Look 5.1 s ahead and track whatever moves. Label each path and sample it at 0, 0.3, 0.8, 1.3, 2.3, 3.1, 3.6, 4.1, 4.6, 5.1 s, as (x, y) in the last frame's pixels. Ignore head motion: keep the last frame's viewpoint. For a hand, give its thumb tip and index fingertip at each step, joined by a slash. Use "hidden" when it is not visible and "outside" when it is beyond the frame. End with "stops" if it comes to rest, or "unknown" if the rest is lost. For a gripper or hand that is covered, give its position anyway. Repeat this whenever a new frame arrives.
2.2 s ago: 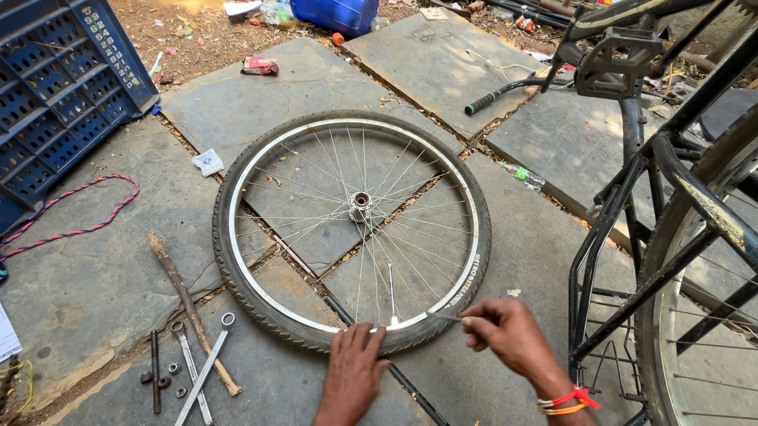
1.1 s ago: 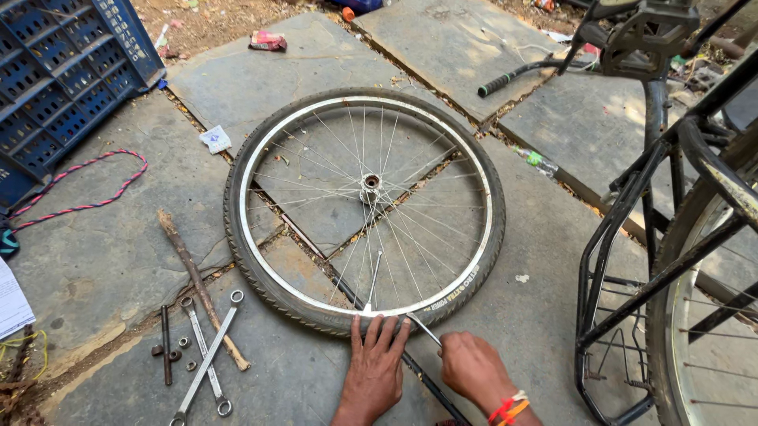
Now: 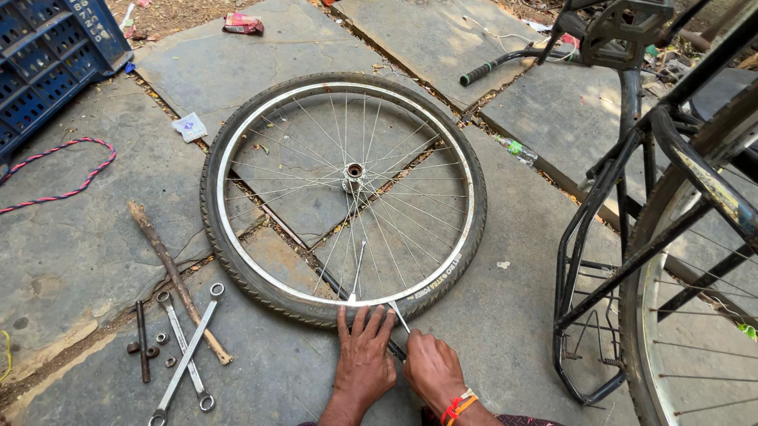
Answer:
metal tire lever: (407, 329) (408, 332) (407, 330) (403, 329) (405, 280) (409, 323) (406, 327) (405, 325) (403, 324) (412, 323)
right hand: (414, 350)/(418, 346) (415, 348)/(418, 349) (417, 350)/(419, 349) (409, 341)/(410, 341) (402, 257)/(410, 255) (414, 339)/(409, 312) (413, 346)/(410, 320) (414, 341)/(410, 316) (411, 344)/(405, 314) (432, 345)/(418, 321)

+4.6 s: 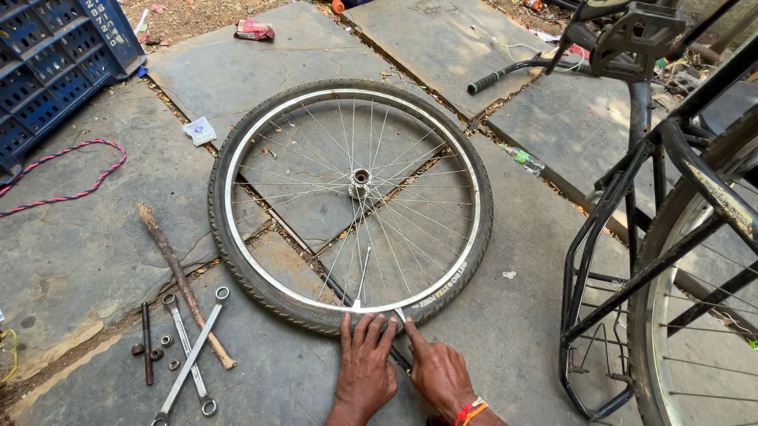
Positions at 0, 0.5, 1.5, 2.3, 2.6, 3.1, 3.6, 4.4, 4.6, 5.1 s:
metal tire lever: (409, 331) (418, 330) (397, 274) (446, 297) (440, 308) (408, 342) (400, 339) (386, 337) (386, 339) (383, 329)
left hand: (388, 366)/(391, 318) (385, 362)/(391, 317) (386, 356)/(390, 312) (372, 328)/(366, 307) (346, 341)/(348, 311) (361, 342)/(363, 322) (371, 339)/(367, 323) (368, 340)/(369, 322) stops
right hand: (416, 351)/(410, 321) (438, 353)/(424, 328) (380, 233)/(393, 230) (454, 288)/(462, 289) (453, 304)/(457, 305) (433, 358)/(416, 340) (416, 355)/(408, 338) (392, 372)/(398, 339) (390, 376)/(397, 341) (377, 333)/(392, 339)

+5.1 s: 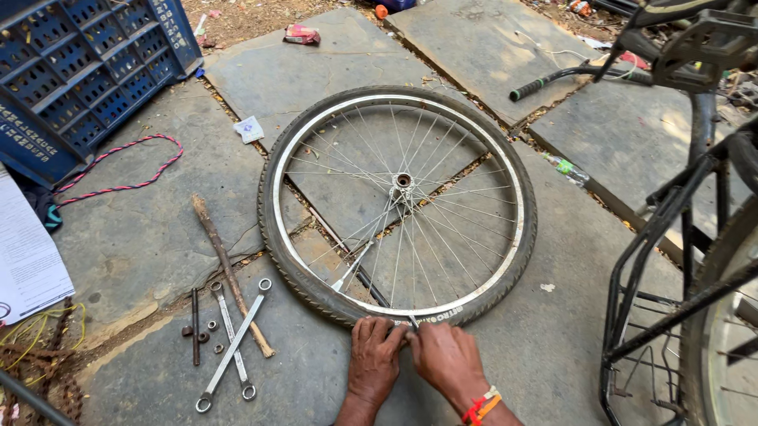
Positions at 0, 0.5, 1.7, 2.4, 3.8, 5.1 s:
bicycle wheel with tire: (399, 201) (398, 201) (397, 195) (401, 198) (403, 199) (406, 218)
metal tire lever: (418, 331) (428, 354) (418, 282) (461, 312) (464, 310) (506, 305)
metal tire lever: (353, 266) (353, 266) (353, 266) (351, 251) (362, 252) (386, 390)
left hand: (399, 340)/(403, 328) (402, 342)/(400, 320) (408, 334)/(397, 302) (358, 278)/(354, 270) (346, 270)/(346, 264) (397, 398)/(404, 379)
right hand: (413, 335)/(427, 343) (455, 376)/(422, 346) (424, 238)/(420, 258) (423, 296)/(433, 299) (422, 293)/(434, 300) (490, 305)/(475, 306)

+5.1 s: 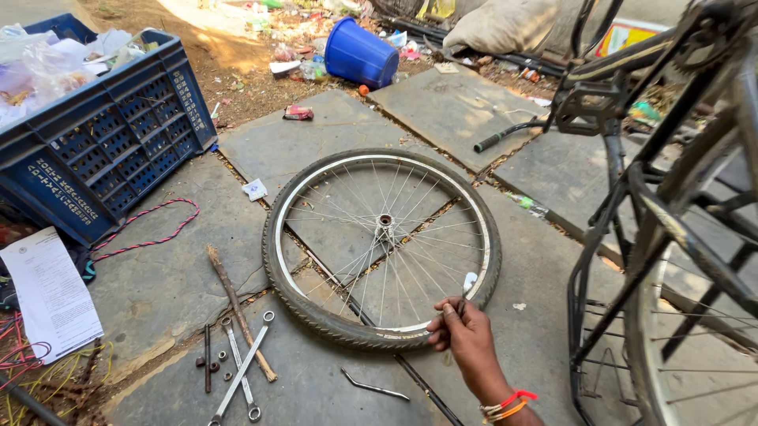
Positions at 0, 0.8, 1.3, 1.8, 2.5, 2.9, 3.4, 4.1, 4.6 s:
bicycle wheel with tire: (383, 240) (383, 240) (383, 240) (369, 241) (351, 227) (372, 226) (379, 235) stops
metal tire lever: (461, 305) outside outside (476, 358) (441, 356) (419, 360) (417, 351) (409, 354) (403, 338)
left hand: (384, 409)/(390, 392) outside/(368, 416) outside (379, 406)/(377, 375) (380, 361)/(365, 340) (363, 347)/(364, 330) (389, 356)/(390, 329) (387, 366)/(389, 333) (386, 365)/(389, 333)
right hand: (448, 306)/(437, 308) outside outside (474, 349)/(456, 356) (449, 358)/(435, 354) (427, 383)/(419, 358) (427, 368)/(419, 347) (416, 382)/(413, 354) (405, 338)/(413, 347)

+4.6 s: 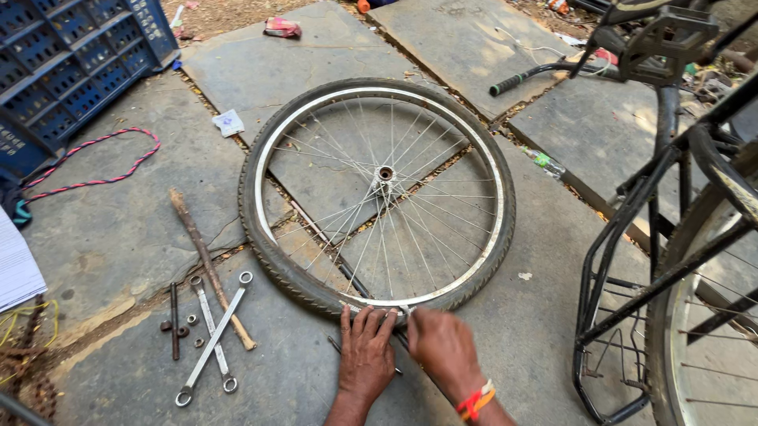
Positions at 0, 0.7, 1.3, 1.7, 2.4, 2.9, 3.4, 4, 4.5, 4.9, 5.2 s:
metal tire lever: (409, 319) (430, 281) (426, 340) (413, 337) (390, 335) (387, 336) (379, 330) (394, 280) (409, 299) (419, 330) (436, 324)
left hand: (386, 345)/(391, 311) (399, 330)/(386, 301) (348, 330)/(354, 303) (368, 328)/(360, 310) (365, 329)/(361, 313) (342, 350)/(357, 315) (349, 357)/(356, 317) (354, 320)/(359, 303) (375, 327)/(365, 295) (365, 324)/(361, 295) (347, 331)/(360, 299)
right hand: (411, 320)/(419, 329) (427, 241)/(446, 261) (437, 354)/(442, 353) (421, 356)/(422, 323) (398, 344)/(397, 336) (393, 355)/(396, 341) (383, 344)/(386, 344) (392, 230)/(402, 240) (412, 281)/(426, 290) (431, 334)/(428, 334) (439, 341)/(439, 344)

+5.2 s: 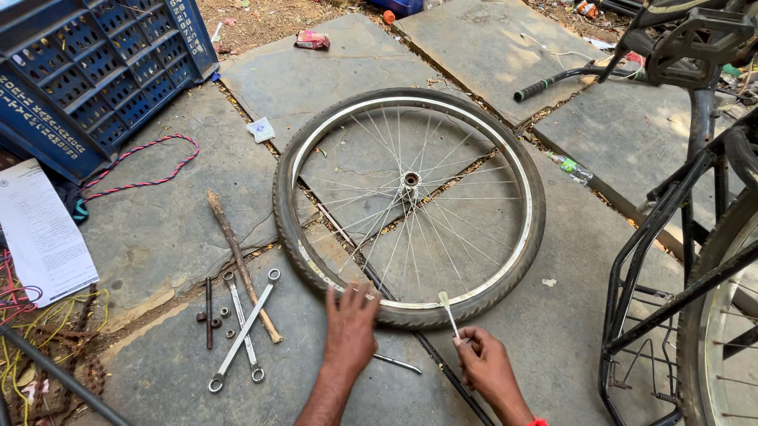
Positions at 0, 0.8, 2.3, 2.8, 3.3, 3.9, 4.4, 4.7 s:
metal tire lever: (454, 323) (417, 329) (412, 286) (426, 313) (464, 315) (437, 329) (432, 330) (431, 333)
left hand: (365, 327)/(378, 295) (371, 327)/(384, 312) (371, 327)/(383, 304) (397, 338)/(385, 297) (404, 329)/(406, 301) (390, 328)/(398, 299) (401, 333)/(400, 304) (401, 333)/(402, 304)
right hand: (456, 340)/(457, 344) (425, 340)/(418, 327) (409, 224)/(420, 242) (434, 315)/(455, 324) (465, 337)/(465, 339) (450, 346)/(442, 323) (443, 346)/(439, 332) (443, 355)/(439, 334)

